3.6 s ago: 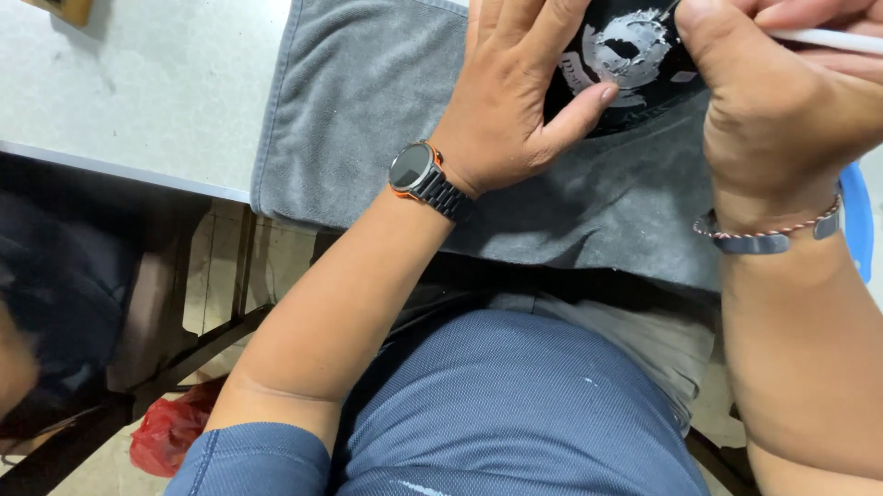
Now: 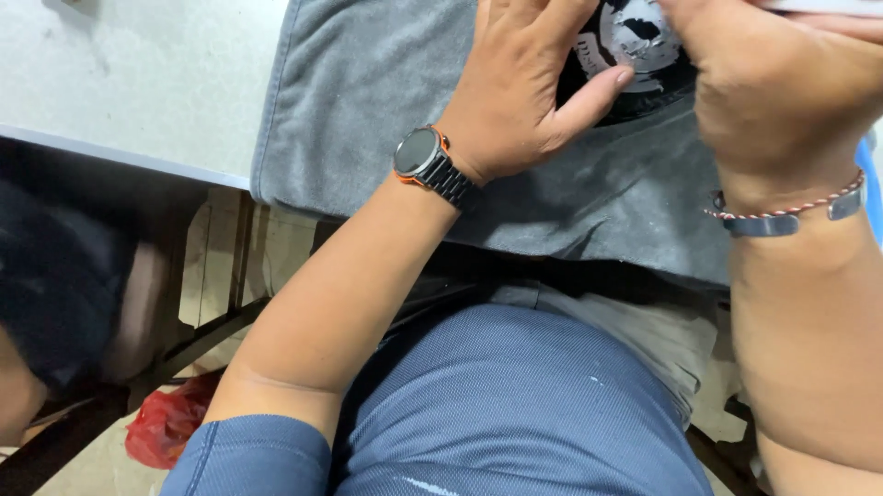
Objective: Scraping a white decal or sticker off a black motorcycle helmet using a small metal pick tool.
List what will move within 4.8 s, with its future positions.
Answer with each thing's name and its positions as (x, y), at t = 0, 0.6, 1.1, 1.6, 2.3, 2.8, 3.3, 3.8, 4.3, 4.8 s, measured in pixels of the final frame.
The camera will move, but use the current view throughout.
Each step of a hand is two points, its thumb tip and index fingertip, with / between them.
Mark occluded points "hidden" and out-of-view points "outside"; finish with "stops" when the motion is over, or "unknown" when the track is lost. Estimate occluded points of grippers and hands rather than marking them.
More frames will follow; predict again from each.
white-handled metal pick tool: (831, 4) (822, 17) (847, 48) (874, 82) (784, 138) (780, 143) (768, 144) (764, 144) (777, 144) (785, 139)
right hand: outside/(743, 14) outside/(731, 22) outside/(817, 10) (753, 51)/(808, 67) (666, 126)/(715, 135) (655, 134)/(708, 141) (647, 133)/(699, 143) (642, 133)/(694, 144) (656, 121)/(703, 136) (664, 109)/(700, 121)

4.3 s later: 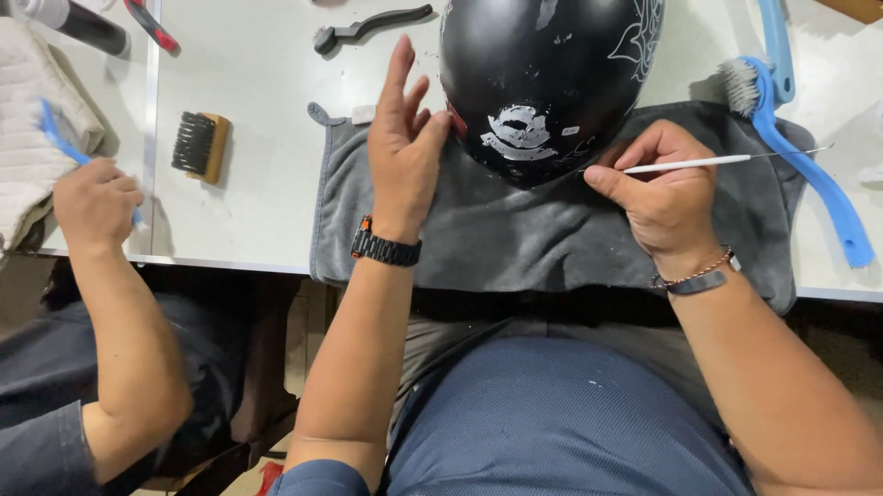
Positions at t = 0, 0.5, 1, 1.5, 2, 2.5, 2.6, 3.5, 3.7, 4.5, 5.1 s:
white-handled metal pick tool: (684, 164) (690, 159) (676, 177) (658, 238) (589, 229) (568, 190) (561, 186) (552, 192) (551, 189) (567, 192) (596, 204)
left hand: (442, 117)/(416, 52) (432, 143)/(434, 150) (486, 194)/(493, 178) (554, 258)/(558, 250) (487, 211)/(493, 223) (469, 193)/(471, 211) (465, 192)/(469, 212) (462, 188)/(470, 203) (463, 189)/(471, 203) (484, 204)/(484, 216) (514, 232)/(511, 229)
right hand: (585, 168)/(623, 171) (588, 158)/(619, 160) (576, 192)/(606, 181) (573, 257)/(598, 248) (616, 230)/(620, 224) (626, 178)/(630, 176) (628, 168)/(629, 169) (646, 171)/(633, 184) (647, 170)/(635, 182) (634, 166)/(633, 177) (588, 205)/(604, 196)

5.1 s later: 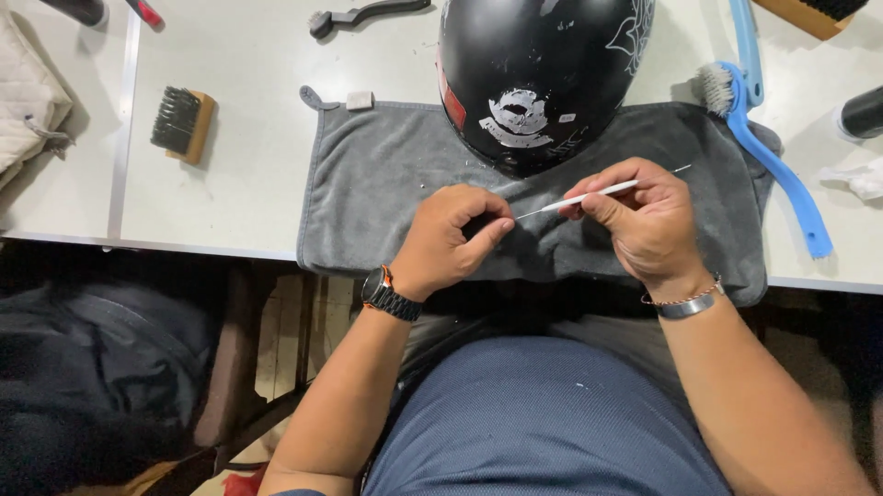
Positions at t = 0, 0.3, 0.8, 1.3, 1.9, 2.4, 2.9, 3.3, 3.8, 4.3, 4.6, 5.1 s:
white-handled metal pick tool: (590, 196) (591, 194) (576, 185) (567, 196) (627, 186) (626, 187) (629, 184) (698, 119) (685, 79) (672, 72) (669, 75) (669, 79)
left hand: (513, 220)/(509, 217) (514, 216)/(511, 213) (516, 195)/(518, 195) (509, 200)/(505, 208) (514, 178)/(506, 147) (530, 107)/(489, 25) (522, 117)/(487, 29) (553, 145)/(483, 39) (554, 144)/(482, 46) stops
right hand: (582, 198)/(597, 190) (578, 192)/(594, 188) (568, 184)/(582, 182) (555, 193)/(568, 195) (574, 182)/(584, 184) (572, 188)/(582, 191) (577, 186)/(587, 188) (625, 100)/(650, 109) (596, 71)/(630, 81) (587, 63)/(612, 83) (583, 68)/(606, 86) (586, 66)/(612, 82)

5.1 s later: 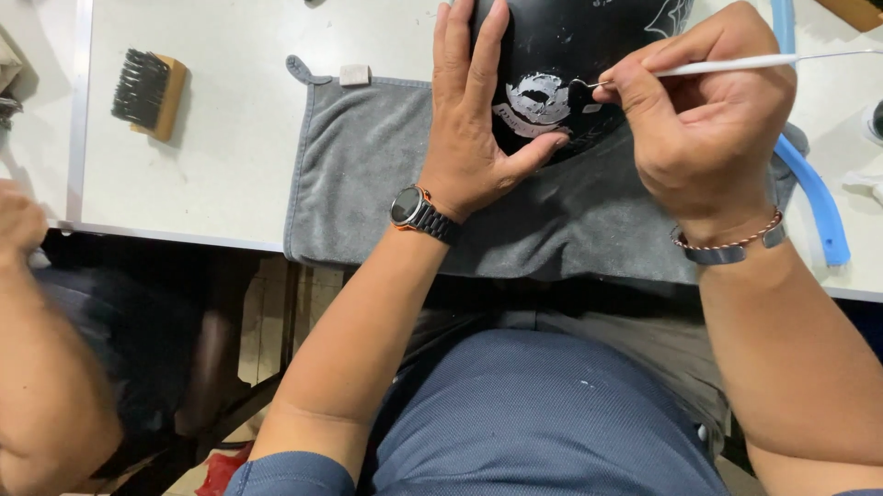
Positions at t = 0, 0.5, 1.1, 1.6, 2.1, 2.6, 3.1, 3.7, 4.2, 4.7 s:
white-handled metal pick tool: (722, 65) (720, 69) (728, 64) (727, 58) (731, 62) (716, 64) (729, 57) (740, 46) (733, 50) (713, 57)
right hand: (623, 43)/(653, 65) (621, 52)/(655, 68) (627, 40)/(655, 69) (622, 38)/(643, 72) (621, 41)/(642, 74) (611, 43)/(634, 77) (620, 40)/(632, 74) (623, 29)/(624, 74) (618, 36)/(616, 68) (609, 43)/(608, 73)

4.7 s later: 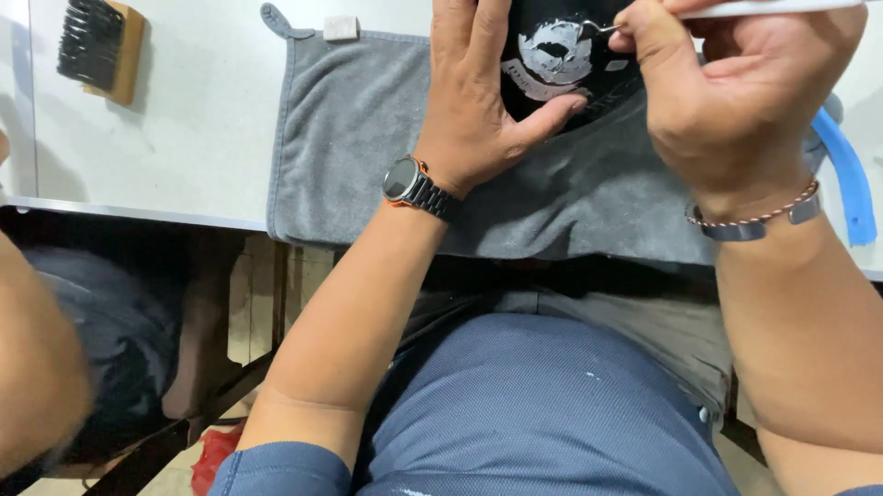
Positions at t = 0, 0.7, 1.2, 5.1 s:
white-handled metal pick tool: (767, 7) (792, 4) outside hidden
left hand: (581, 96)/outside (580, 94)/outside (579, 95)/outside (583, 94)/(531, 1)

